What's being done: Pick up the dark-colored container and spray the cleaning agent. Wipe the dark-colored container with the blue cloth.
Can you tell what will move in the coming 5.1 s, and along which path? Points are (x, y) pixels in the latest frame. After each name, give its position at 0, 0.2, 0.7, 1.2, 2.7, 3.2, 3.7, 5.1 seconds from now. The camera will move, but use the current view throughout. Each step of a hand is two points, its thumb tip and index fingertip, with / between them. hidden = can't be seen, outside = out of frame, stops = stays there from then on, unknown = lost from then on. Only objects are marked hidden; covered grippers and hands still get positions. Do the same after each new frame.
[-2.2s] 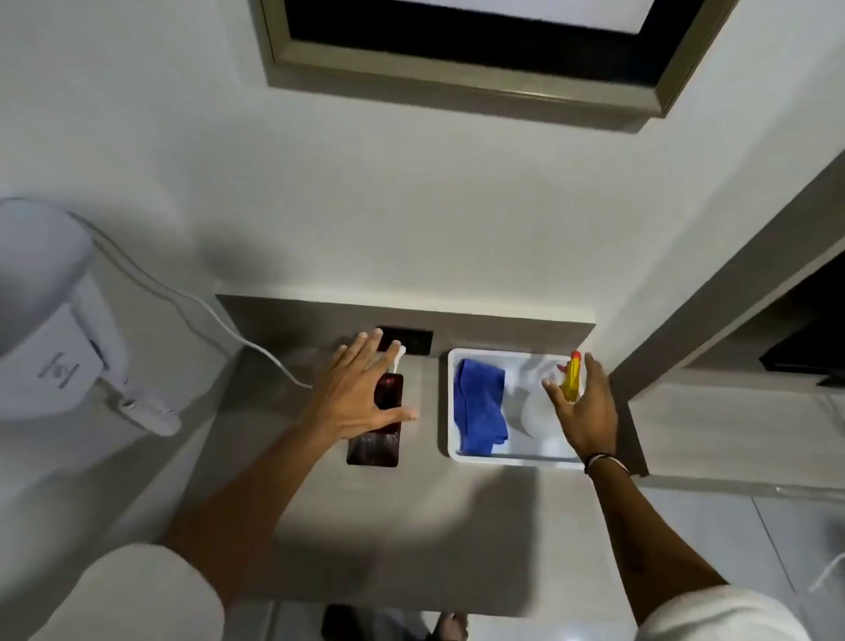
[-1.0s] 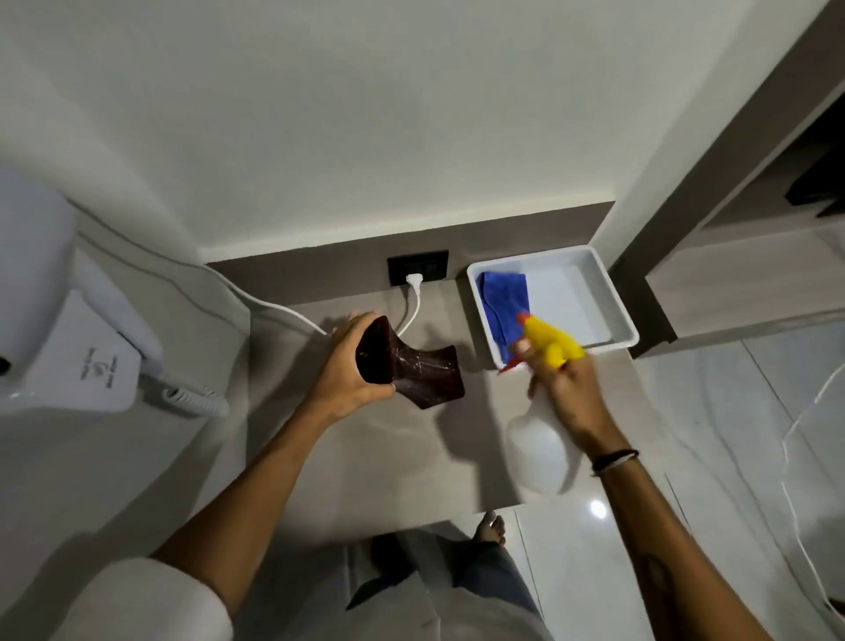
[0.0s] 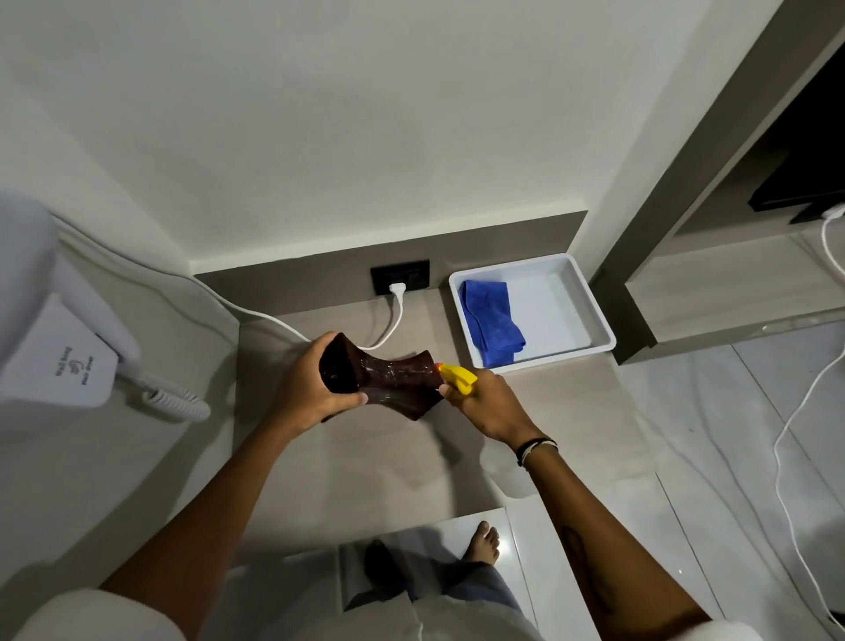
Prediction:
dark red vase-shaped container: (380, 378) (381, 388) (370, 373) (376, 378) (373, 391) (362, 381) (360, 382) (406, 362)
white spray bottle with yellow nozzle: (502, 460) (501, 454) (473, 449) (504, 452) (488, 453) (472, 462) (462, 443) (553, 308)
left hand: (365, 403)/(339, 340) (358, 368)/(324, 344) (363, 416)/(333, 347) (357, 410)/(342, 361) (363, 411)/(343, 362) (356, 409)/(325, 358) (341, 429)/(326, 358) (430, 397)/(390, 326)
right hand: (440, 384)/(448, 384) (436, 380)/(442, 381) (395, 388)/(394, 376) (438, 384)/(447, 380) (427, 401)/(440, 403) (391, 409)/(403, 407) (389, 393)/(396, 389) (555, 273)/(567, 263)

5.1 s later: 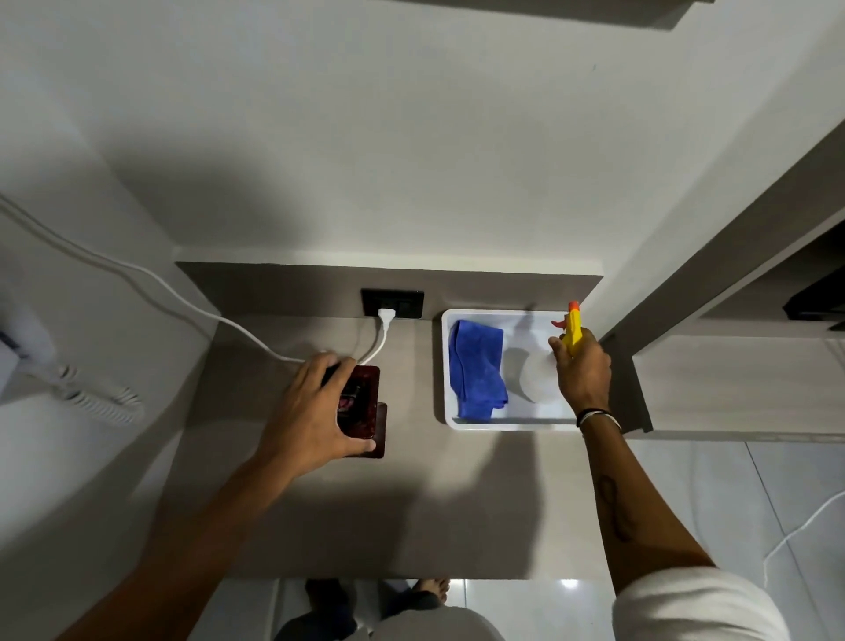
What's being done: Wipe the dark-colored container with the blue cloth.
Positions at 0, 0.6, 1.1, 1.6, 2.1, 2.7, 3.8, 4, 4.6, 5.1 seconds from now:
dark red vase-shaped container: (362, 407) (365, 405) (365, 405) (365, 405) (337, 423) (304, 430) (291, 435) (303, 426) stops
blue cloth: (478, 370) (478, 370) (478, 370) (473, 355) (510, 379) (287, 437) (359, 427) (388, 455) (385, 456) (342, 434)
left hand: (378, 452)/(355, 363) (381, 447)/(352, 366) (378, 433)/(349, 366) (393, 436)/(355, 354) (331, 450)/(314, 376) (268, 467)/(269, 393) (262, 476)/(253, 404) (272, 453)/(259, 410) (265, 407)/(269, 412) (279, 471)/(271, 394)
right hand: (550, 339)/(567, 329) (461, 372)/(477, 335) (452, 379)/(470, 335) (469, 368)/(472, 334) (516, 392)/(514, 359) (284, 470)/(288, 409) (372, 459)/(357, 404) (392, 457)/(396, 411) (388, 455)/(381, 419) (338, 470)/(345, 412)

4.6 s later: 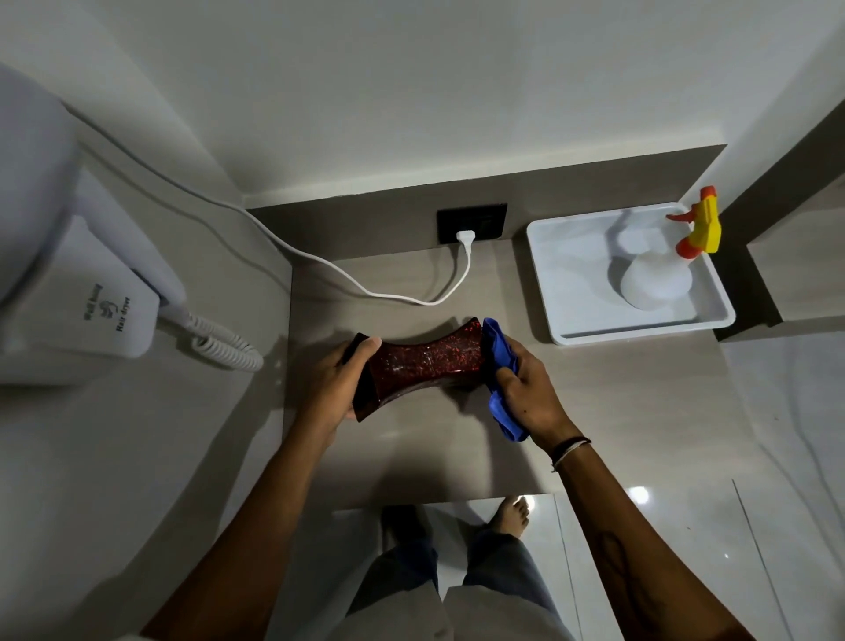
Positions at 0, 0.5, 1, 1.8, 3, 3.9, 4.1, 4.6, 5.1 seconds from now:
dark red vase-shaped container: (422, 363) (420, 359) (431, 349) (432, 347) (423, 356) (430, 353) (428, 362) stops
blue cloth: (499, 378) (456, 359) (433, 357) (503, 357) (470, 355) (510, 371) (503, 376) (498, 354) (470, 349)
left hand: (378, 338)/(381, 344) (402, 401)/(378, 327) (412, 389)/(380, 317) (411, 385)/(374, 312) (408, 403)/(375, 327) (410, 385)/(384, 327) (402, 345)/(357, 302) (405, 399)/(359, 316) (405, 396)/(372, 325)
right hand: (505, 375)/(490, 341) (459, 394)/(458, 335) (440, 394)/(428, 330) (510, 367)/(505, 321) (474, 400)/(467, 341) (523, 376)/(513, 336) (509, 373)/(488, 333) (511, 354)/(502, 315) (465, 404)/(458, 336)

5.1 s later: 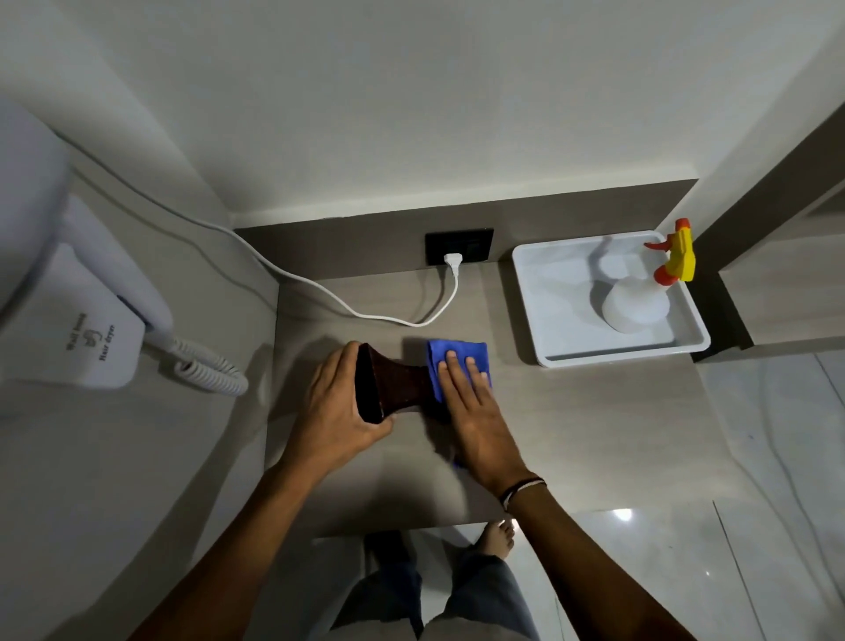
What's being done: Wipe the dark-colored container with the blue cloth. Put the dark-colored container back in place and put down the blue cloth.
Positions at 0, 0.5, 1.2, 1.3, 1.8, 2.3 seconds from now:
dark red vase-shaped container: (409, 385) (410, 383) (438, 371) (444, 369) (464, 355) (467, 353)
blue cloth: (457, 373) (457, 373) (520, 375) (544, 365) (578, 292) (559, 297)
left hand: (392, 421)/(360, 348) (393, 424)/(362, 351) (446, 406)/(401, 316) (459, 400)/(415, 310) (486, 396)/(441, 312) (503, 356)/(441, 305)
right hand: (452, 428)/(446, 359) (465, 421)/(454, 357) (535, 388)/(522, 337) (564, 378)/(550, 328) (599, 317)/(582, 266) (539, 326)/(549, 285)

